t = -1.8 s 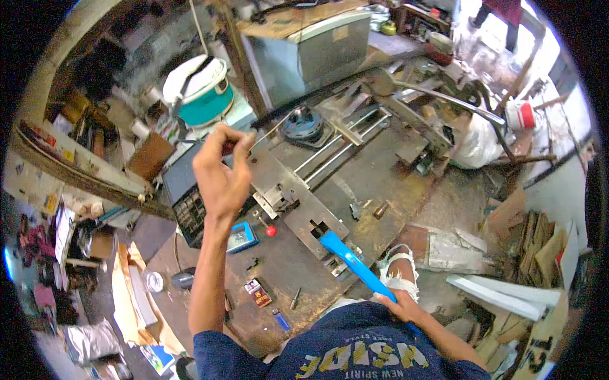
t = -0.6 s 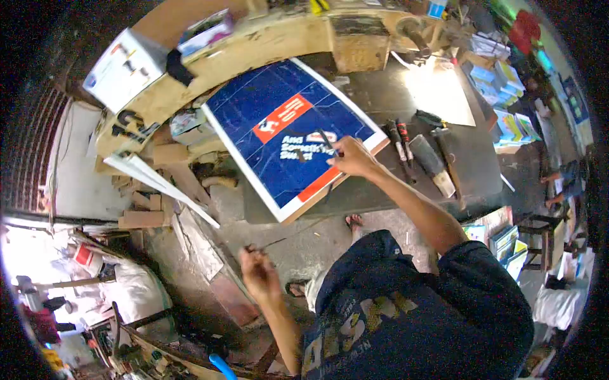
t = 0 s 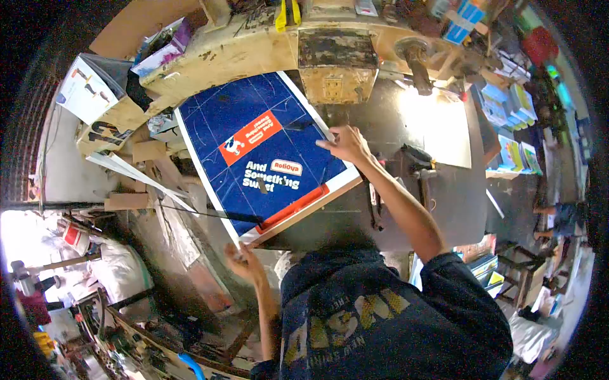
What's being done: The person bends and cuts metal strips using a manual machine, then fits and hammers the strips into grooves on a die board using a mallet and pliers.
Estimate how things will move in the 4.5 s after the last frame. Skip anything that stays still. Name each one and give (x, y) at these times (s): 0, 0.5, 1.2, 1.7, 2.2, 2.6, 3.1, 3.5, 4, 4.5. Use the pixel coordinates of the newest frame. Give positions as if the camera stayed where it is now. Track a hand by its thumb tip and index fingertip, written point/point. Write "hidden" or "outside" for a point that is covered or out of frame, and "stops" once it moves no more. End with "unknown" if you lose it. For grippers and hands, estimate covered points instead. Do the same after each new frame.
long bent dark steel strip: (262, 226) (251, 223) (248, 226) (247, 225) (247, 224) (246, 223) (247, 224) (238, 220) (242, 220) (243, 223)
tape-wrapped block mallet: (405, 200) (405, 200) (388, 156) (344, 161) (323, 175) (321, 183) (324, 201) (319, 212) (302, 211) (270, 252)
left hand: (239, 244)/(225, 243) (303, 219)/(296, 202) (296, 218)/(303, 209) (296, 219)/(303, 210) (296, 219)/(302, 211) (278, 224)/(283, 216) (278, 228)/(284, 220) (261, 230)/(266, 222) (259, 233)/(262, 229) (224, 225)/(226, 207)
right hand: (323, 139)/(334, 134) (338, 150)/(346, 164) (366, 160)/(371, 127) (324, 156)/(325, 143) (296, 178)/(295, 167) (293, 185)/(294, 172) (296, 212)/(296, 197) (291, 223)/(289, 209) (273, 229)/(273, 211) (225, 254)/(244, 243)

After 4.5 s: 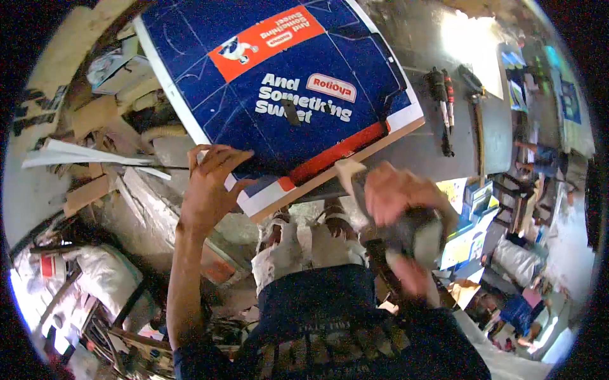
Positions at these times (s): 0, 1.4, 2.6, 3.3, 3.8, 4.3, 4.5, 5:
long bent dark steel strip: (276, 174) (240, 160) (347, 186) (392, 148) stops
tape-wrapped block mallet: (395, 218) (321, 267) (494, 145) (479, 145) stops
pliers with red and black wrapped handles: (443, 106) (443, 106) (443, 106) (455, 97) (490, 123) (461, 135) (454, 137) (455, 138)
left hand: (249, 184)/(249, 152) (256, 176)/(269, 175) (350, 221)/(348, 228) (372, 169)/(379, 154) (371, 166)/(381, 154) stops
right hand: (391, 269)/(389, 222) (315, 293)/(323, 241) (483, 95)/(479, 115) (452, 87)/(458, 69) (511, 126)/(507, 111) (526, 174)/(507, 120) (527, 191)/(509, 125) (493, 155)/(490, 118)

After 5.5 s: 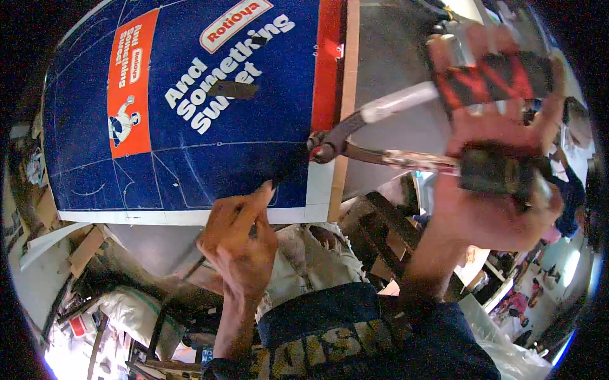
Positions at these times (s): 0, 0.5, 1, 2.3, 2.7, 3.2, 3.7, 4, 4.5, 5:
long bent dark steel strip: (293, 160) (289, 157) (292, 159) (292, 159) (292, 153) (294, 156) (294, 155) (294, 154) (296, 155) (288, 171)
pliers with red and black wrapped handles: (404, 128) (415, 99) (420, 84) stops
small flat metal piece: (235, 90) (235, 90) (235, 90) (226, 93) (224, 70) (331, 203) (288, 193) (288, 191) (288, 190) (254, 130)
left hand: (256, 206)/(265, 187) (265, 199)/(267, 188) (260, 203)/(265, 188) (261, 201)/(265, 187) (259, 199)/(265, 187) (259, 201)/(265, 187) (254, 203)/(263, 185) (256, 201)/(263, 184) (257, 204)/(267, 184) (263, 210)/(261, 204)
right hand: (570, 220)/(542, 69) (385, 23)/(402, 23) (447, 67)/(468, 55) (247, 86)/(234, 75) (291, 100)/(292, 79) (320, 216)/(331, 198) (305, 211)/(306, 195) (308, 208)/(307, 196) (310, 203)/(306, 197) (219, 154)/(255, 146)

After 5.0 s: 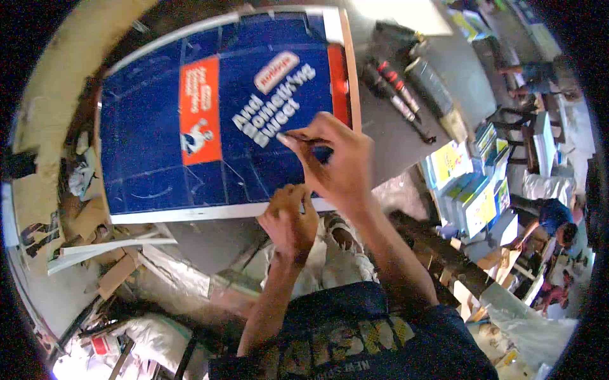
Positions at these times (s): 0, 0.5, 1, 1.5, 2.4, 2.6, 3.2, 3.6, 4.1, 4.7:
long bent dark steel strip: (319, 171) (323, 165) (332, 163) (326, 166) (386, 317) (363, 356) outside outside outside outside
small flat metal piece: (297, 138) (236, 119) (236, 119) (236, 119) hidden hidden hidden hidden hidden hidden
left hand: (303, 196)/(302, 190) (310, 205)/(307, 191) (314, 208)/(309, 190) (308, 202)/(297, 181) outside outside outside outside outside outside
right hand: (284, 143)/(302, 139) (356, 150)/(337, 147) (363, 141)/(347, 144) (286, 29)/outside (269, 153)/(270, 143) (255, 229)/(254, 217) (225, 356)/(222, 349) outside outside outside

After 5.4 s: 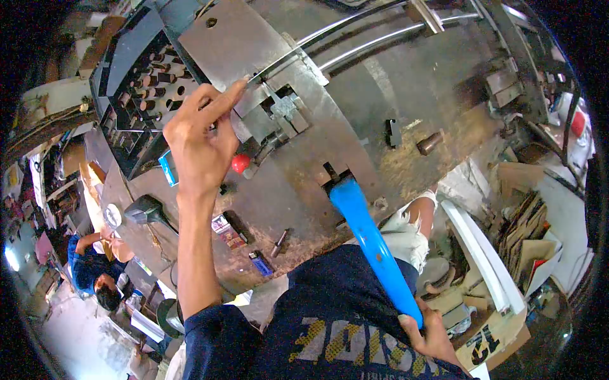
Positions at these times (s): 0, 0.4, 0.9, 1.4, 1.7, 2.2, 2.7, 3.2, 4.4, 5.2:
long bent dark steel strip: (255, 78) (257, 83) (260, 80) (258, 81) (258, 81) (260, 81) (258, 78) (260, 78) hidden outside
blue bending machine lever: (378, 252) (380, 254) (379, 254) (380, 254) (378, 252) (371, 247) (374, 244) (372, 239) outside outside
left hand: (220, 116)/(242, 78) (229, 109)/(247, 81) (233, 102)/(248, 82) (232, 103)/(248, 81) (233, 105)/(248, 82) (235, 107)/(248, 84) (242, 103)/(253, 86) (243, 102)/(252, 88) unknown
right hand: (396, 320)/(408, 304) (398, 322)/(415, 301) (396, 318)/(417, 293) (396, 315)/(415, 290) (395, 307)/(411, 283) (393, 303)/(408, 280) (394, 303)/(409, 283) (393, 301)/(406, 286) (423, 299)/(437, 277) outside

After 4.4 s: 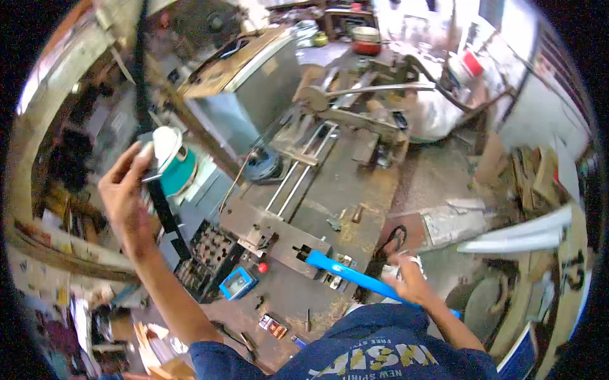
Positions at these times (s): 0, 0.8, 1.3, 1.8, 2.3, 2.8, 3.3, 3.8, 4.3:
long bent dark steel strip: (147, 142) outside outside outside outside outside outside outside outside
die board with blue printed sheet: (519, 353) (519, 353) (519, 353) outside stops
left hand: (144, 152)/(141, 141) (526, 332)/(544, 317) outside outside outside outside stops
right hand: (387, 276)/(393, 262) outside/(503, 374) outside outside outside outside unknown

